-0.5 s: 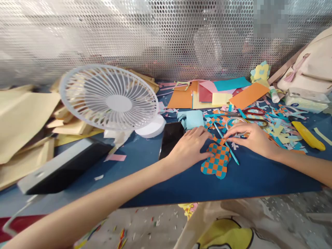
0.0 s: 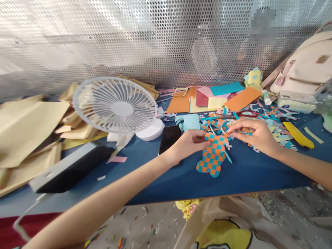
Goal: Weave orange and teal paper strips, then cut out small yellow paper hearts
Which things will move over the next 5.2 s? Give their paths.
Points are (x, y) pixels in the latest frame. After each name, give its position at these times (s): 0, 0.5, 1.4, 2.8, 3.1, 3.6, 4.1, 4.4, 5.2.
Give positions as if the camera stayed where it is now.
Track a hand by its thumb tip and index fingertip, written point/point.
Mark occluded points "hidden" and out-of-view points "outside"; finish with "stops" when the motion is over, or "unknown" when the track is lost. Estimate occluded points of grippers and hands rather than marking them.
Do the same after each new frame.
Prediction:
orange and teal woven paper flower: (215, 145) (216, 142) (218, 146) (216, 145) (216, 145) (215, 145) (215, 144) (219, 137) (230, 134)
left hand: (215, 146)/(211, 143) (221, 145)/(218, 140) (217, 146)/(210, 146) (225, 151)/(218, 150) (222, 149)/(217, 148) (215, 140)/(214, 143) (212, 136)/(212, 141) (209, 125)/(224, 129) (208, 162)/(207, 150)
right hand: (228, 134)/(226, 136) (224, 133)/(222, 136) (221, 146)/(218, 147) (220, 144)/(218, 144) (220, 144)/(217, 143) (219, 142)/(218, 143) (219, 139)/(216, 141) (211, 142)/(216, 135) (232, 138)/(232, 135)

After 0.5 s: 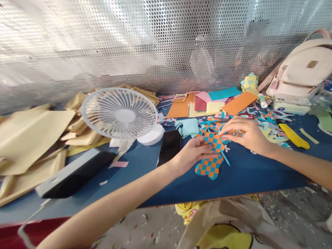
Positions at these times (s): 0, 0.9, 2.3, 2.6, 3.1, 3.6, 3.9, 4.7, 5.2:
orange and teal woven paper flower: (213, 145) (215, 149) (213, 148) (213, 147) (212, 148) (212, 146) (215, 139) (227, 137) (233, 128)
orange and teal woven paper flower: (209, 166) (209, 166) (209, 166) (209, 166) (209, 166) (209, 166) (209, 166) (210, 165) (209, 140)
left hand: (218, 148)/(216, 143) (214, 148)/(207, 148) (221, 153)/(216, 152) (218, 151)/(214, 151) (213, 143)/(212, 146) (209, 139)/(210, 144) (205, 129)/(220, 132) (207, 165)/(206, 153) (213, 146)/(207, 140)
right hand: (220, 135)/(218, 139) (218, 148)/(215, 150) (217, 147)/(216, 147) (217, 147)/(215, 146) (216, 145)/(216, 146) (215, 142)/(213, 143) (208, 145)/(213, 138) (228, 141)/(229, 138) (236, 129)/(235, 127)

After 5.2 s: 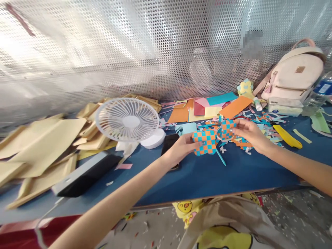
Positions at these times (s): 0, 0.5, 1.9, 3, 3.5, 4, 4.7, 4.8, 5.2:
orange and teal woven paper flower: (226, 129) (212, 139) (210, 137) (214, 146) (213, 146) (215, 137) (203, 147) stops
orange and teal woven paper flower: (204, 141) (208, 142) (209, 139) (213, 147) (212, 148) (214, 138) (203, 147) stops
left hand: (208, 147)/(204, 142) (211, 138)/(209, 141) (215, 145)/(213, 143) (211, 147)/(212, 148) (212, 148)/(211, 151) (208, 158)/(213, 149) (205, 175)/(208, 163) (205, 175)/(207, 159) (206, 175)/(207, 160)
right hand: (228, 131)/(229, 129) (213, 142)/(217, 141) (213, 141)/(218, 134) (214, 147)/(214, 148) (214, 146)/(221, 147) (215, 135)/(215, 133) (214, 140)/(210, 144) (215, 144)/(211, 147) (218, 147)/(210, 148)

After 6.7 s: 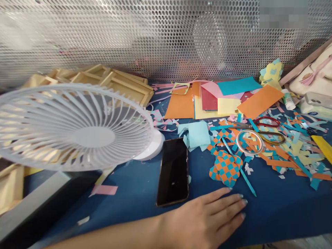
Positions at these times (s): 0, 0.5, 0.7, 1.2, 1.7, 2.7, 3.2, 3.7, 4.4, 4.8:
left hand: (226, 229)/(238, 214) (232, 230)/(240, 219) (232, 234)/(243, 223) (231, 237)/(242, 225) (232, 237)/(242, 225) (232, 235)/(242, 223) (233, 226)/(242, 213) (233, 235)/(242, 222) (233, 240)/(239, 228) (235, 238)/(240, 227)

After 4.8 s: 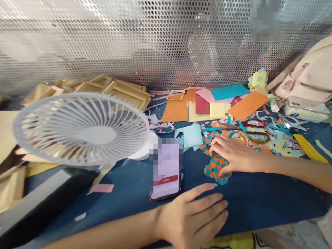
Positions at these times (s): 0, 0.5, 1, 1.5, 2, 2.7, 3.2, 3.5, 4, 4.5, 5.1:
orange and teal woven paper flower: (218, 168) (221, 165) (238, 156) (225, 157) (223, 163) (235, 185) stops
orange and teal woven paper flower: (218, 169) (221, 167) (238, 159) (226, 159) (223, 165) (235, 186) stops
gold-handled scissors: (248, 135) (248, 135) (248, 135) (248, 135) (248, 135) (248, 135) (248, 135) (248, 135) (248, 135) (252, 130) (276, 109)
left hand: (219, 225)/(225, 216) (215, 211)/(231, 209) (227, 176)/(221, 147) (233, 169)/(225, 157) (236, 179)/(225, 170) (222, 162)/(229, 162) (176, 139)/(181, 136) (167, 135)/(177, 125) (167, 134)/(178, 128) (170, 130)/(176, 133) (169, 95)/(171, 99)
right hand: (217, 175)/(212, 157) (225, 168)/(214, 161) (235, 167)/(231, 159) (229, 157)/(227, 146) (234, 165)/(236, 164) (256, 134)/(251, 129) (252, 132)/(250, 126) (255, 133)/(249, 127) (255, 133)/(250, 126) (257, 129)/(253, 122) (270, 115)/(274, 103)

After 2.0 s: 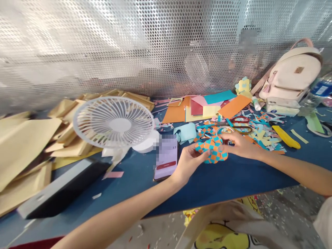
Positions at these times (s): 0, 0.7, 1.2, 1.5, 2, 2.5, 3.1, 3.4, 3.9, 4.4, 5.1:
orange and teal woven paper flower: (212, 149) (222, 166) stops
orange and teal woven paper flower: (212, 151) (223, 167) stops
gold-handled scissors: (237, 128) (237, 128) (237, 128) (237, 128) (237, 128) (238, 124) (251, 104) (236, 109) (212, 110) (190, 121) (218, 119)
left hand: (217, 153)/(212, 152) (210, 146)/(216, 147) (173, 133)/(177, 131) (166, 131)/(175, 124) (166, 131)/(176, 127) (169, 127)/(174, 131) (167, 98)/(169, 101) (162, 85)/(166, 86) (157, 78)/(162, 77) (150, 72)/(153, 71) (139, 66)/(142, 64)
right hand: (216, 144)/(220, 147) (242, 128)/(238, 124) (239, 127)/(237, 122) (242, 128)/(236, 123) (242, 128)/(237, 122) (243, 124)/(239, 118) (249, 110)/(252, 101) (227, 111)/(230, 112) (213, 116)/(215, 112) (192, 124)/(194, 118) (226, 122)/(224, 116)

